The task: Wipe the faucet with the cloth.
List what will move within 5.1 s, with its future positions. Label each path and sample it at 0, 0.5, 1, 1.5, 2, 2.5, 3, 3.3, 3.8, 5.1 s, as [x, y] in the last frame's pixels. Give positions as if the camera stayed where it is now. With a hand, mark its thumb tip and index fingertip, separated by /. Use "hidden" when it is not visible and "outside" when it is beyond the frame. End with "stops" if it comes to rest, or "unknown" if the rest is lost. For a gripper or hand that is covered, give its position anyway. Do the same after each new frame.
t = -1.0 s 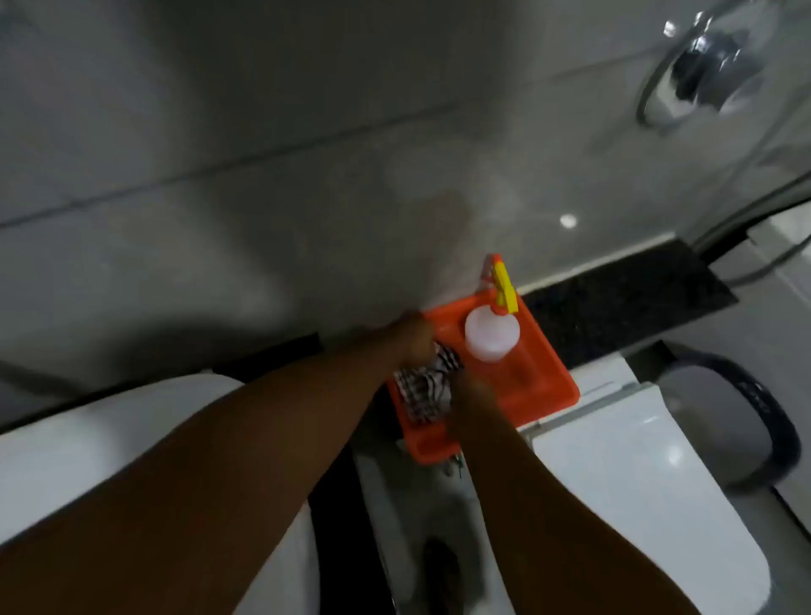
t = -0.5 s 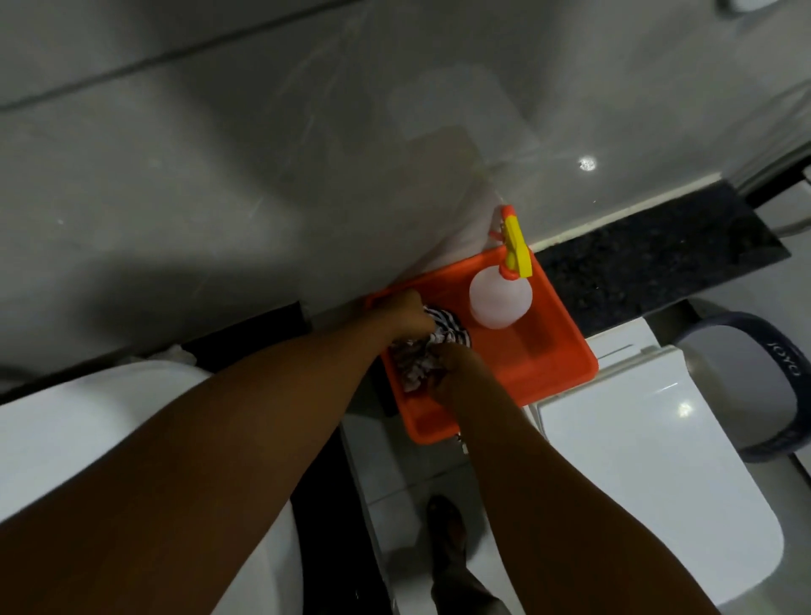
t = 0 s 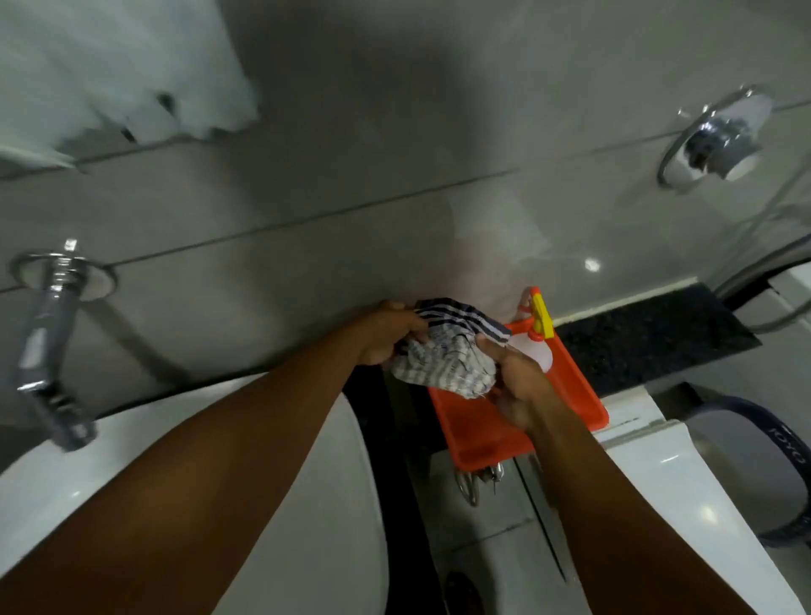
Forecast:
black and white checked cloth: [450, 349] [241, 365] [14, 335] [107, 296] [129, 277] [142, 322] [85, 368] [117, 426] [110, 408] [145, 473]
left hand: [425, 343]/[430, 334] [180, 363]/[174, 348] outside [54, 268]/[70, 290] [116, 295]/[117, 299] [109, 287]/[123, 303] [121, 391]/[20, 354] [90, 410]/[87, 383] [116, 423]/[50, 389] [116, 442]/[127, 426]
right hand: [472, 338]/[463, 338] [283, 369]/[280, 333] [46, 300]/[60, 291] [176, 245]/[173, 184] [200, 250]/[177, 172] [206, 247]/[186, 169] [207, 252]/[193, 170] [207, 251]/[192, 170] [203, 256]/[194, 173] [167, 281]/[189, 191]

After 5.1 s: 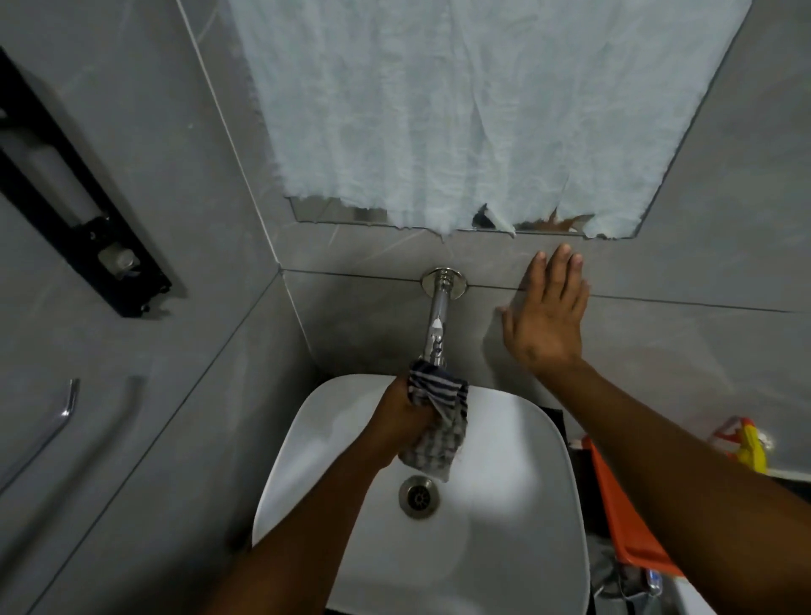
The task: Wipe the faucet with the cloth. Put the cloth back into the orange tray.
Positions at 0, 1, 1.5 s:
black and white checked cloth: [437, 418] [630, 465] [644, 503]
left hand: [434, 390]/[432, 384] [611, 442]/[613, 429] [656, 478]/[649, 478]
right hand: [503, 305]/[544, 259] [657, 493]/[645, 479] [653, 521]/[646, 512]

